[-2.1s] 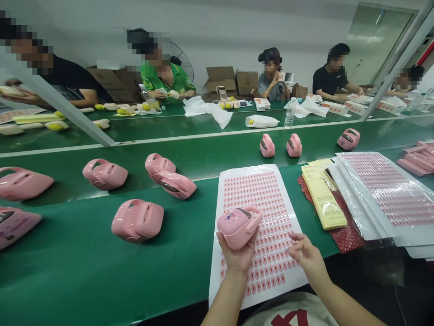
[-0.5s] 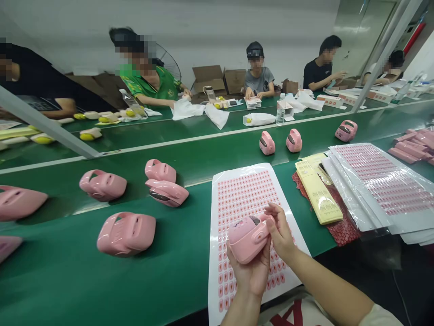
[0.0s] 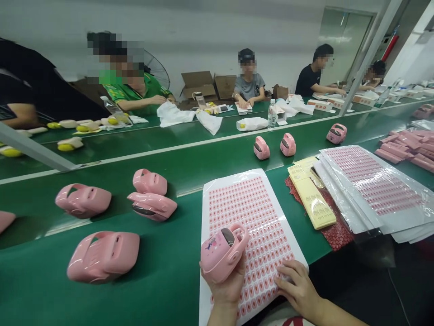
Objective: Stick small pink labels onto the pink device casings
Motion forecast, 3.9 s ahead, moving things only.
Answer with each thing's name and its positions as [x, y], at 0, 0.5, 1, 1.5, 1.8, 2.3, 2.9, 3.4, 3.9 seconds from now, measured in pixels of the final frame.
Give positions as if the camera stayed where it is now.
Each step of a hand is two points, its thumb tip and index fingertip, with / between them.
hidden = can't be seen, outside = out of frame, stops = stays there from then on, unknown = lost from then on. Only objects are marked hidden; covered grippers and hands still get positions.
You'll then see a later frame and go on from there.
pink device casing with handle: [223, 254] [238, 260] [256, 267] [256, 264] [255, 265] [253, 265] [254, 265] [256, 265] [251, 272]
right hand: [282, 292]/[272, 284] [288, 246]/[289, 252] [255, 255]/[257, 260] [259, 253]/[255, 256] [264, 255]/[251, 249] [258, 246]/[256, 254] [260, 246]/[253, 253] [249, 262]/[249, 218] [254, 238]/[259, 238]

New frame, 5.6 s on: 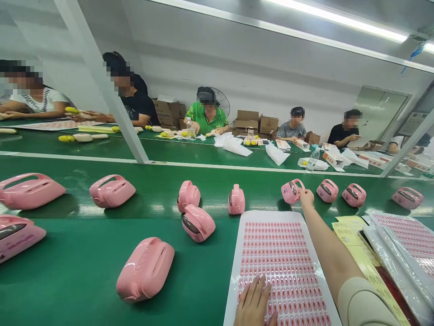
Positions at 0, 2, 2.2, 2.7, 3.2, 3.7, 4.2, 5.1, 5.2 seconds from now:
pink device casing with handle: [292, 192] [362, 211] stops
pink device casing with handle: [236, 200] [271, 301] [273, 302] [277, 305] [277, 307] [280, 311] [283, 312] [300, 301] [300, 300]
left hand: [269, 309]/[271, 285] [247, 296]/[265, 280] [252, 297]/[263, 277] [258, 295]/[262, 278] [256, 301]/[263, 277] [262, 301]/[264, 281] [263, 295]/[269, 280] [288, 282]/[272, 263] [288, 282]/[272, 263]
right hand: [301, 186]/[301, 186] [338, 230]/[340, 228] [340, 234]/[341, 235] [341, 235]/[341, 238] [341, 232]/[342, 235] [340, 231]/[341, 234] [342, 229]/[344, 236] [304, 300]/[309, 303] [304, 296]/[308, 299]

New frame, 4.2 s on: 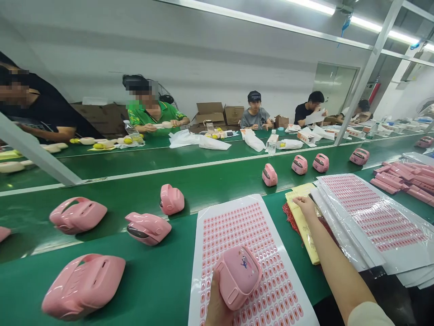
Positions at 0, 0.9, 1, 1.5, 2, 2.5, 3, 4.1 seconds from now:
pink device casing with handle: [238, 275] [240, 262] [240, 261] [233, 265] [209, 294] [207, 289] [207, 286] [227, 280]
left hand: [220, 269]/[232, 255] [230, 251]/[224, 241] [230, 251]/[224, 241] [213, 255]/[224, 245] [190, 303]/[199, 275] [177, 295]/[203, 268] [175, 297]/[204, 268] [202, 289]/[226, 264]
right hand: [290, 197]/[293, 202] [244, 260]/[249, 261] [246, 257]/[249, 258] [293, 197]/[295, 200] [301, 189]/[303, 188] outside outside [242, 272]/[244, 278]

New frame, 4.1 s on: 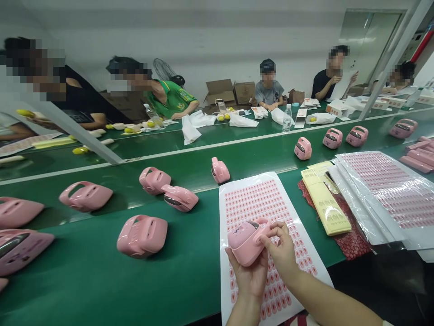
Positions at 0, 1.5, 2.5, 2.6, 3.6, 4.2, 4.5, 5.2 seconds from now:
pink device casing with handle: [248, 241] [239, 248] [263, 272] [263, 272] [264, 252] [280, 161] [282, 159] [289, 157]
pink device casing with handle: [220, 171] [220, 171] [220, 171] [220, 171] [220, 171] [220, 171] [220, 171] [233, 155]
left hand: [228, 246]/[247, 229] [216, 257]/[232, 236] [261, 297]/[253, 254] [260, 296]/[253, 256] [256, 278]/[238, 229] unknown
right hand: [261, 236]/[263, 241] [288, 296]/[289, 297] [263, 263]/[265, 261] [263, 261]/[266, 261] [267, 223]/[277, 227] [281, 154]/[284, 154] [285, 151]/[287, 151] [248, 162]/[249, 163]

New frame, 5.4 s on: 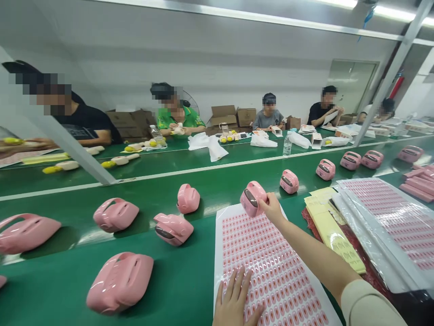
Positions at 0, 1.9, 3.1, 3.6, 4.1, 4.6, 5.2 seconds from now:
pink device casing with handle: [253, 198] hidden [266, 295] [264, 288] [260, 286] [242, 301] [239, 309]
right hand: [259, 199]/[264, 203] [320, 197]/[322, 196] [269, 270]/[271, 272] [273, 270]/[269, 275] [323, 191]/[321, 195] [314, 205]/[314, 201] outside

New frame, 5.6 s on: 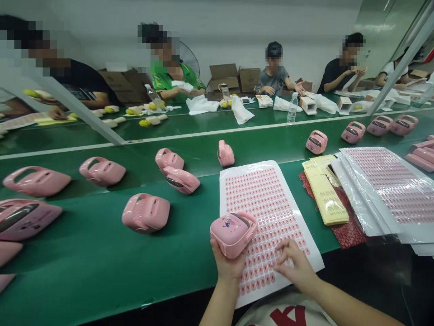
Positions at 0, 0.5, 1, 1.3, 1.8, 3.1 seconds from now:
pink device casing with handle: [233, 233] [247, 232] [247, 234] [249, 233] [235, 231] [263, 262]
left hand: [212, 237]/[224, 222] [230, 233]/[245, 220] [237, 235]/[254, 215] [237, 238]/[254, 223] [221, 236]/[233, 217] [262, 285]/[253, 237]
right hand: [272, 266]/[277, 269] [256, 231]/[262, 238] [257, 234]/[257, 238] [257, 231]/[262, 214] [275, 280]/[266, 272] [268, 255]/[270, 256]

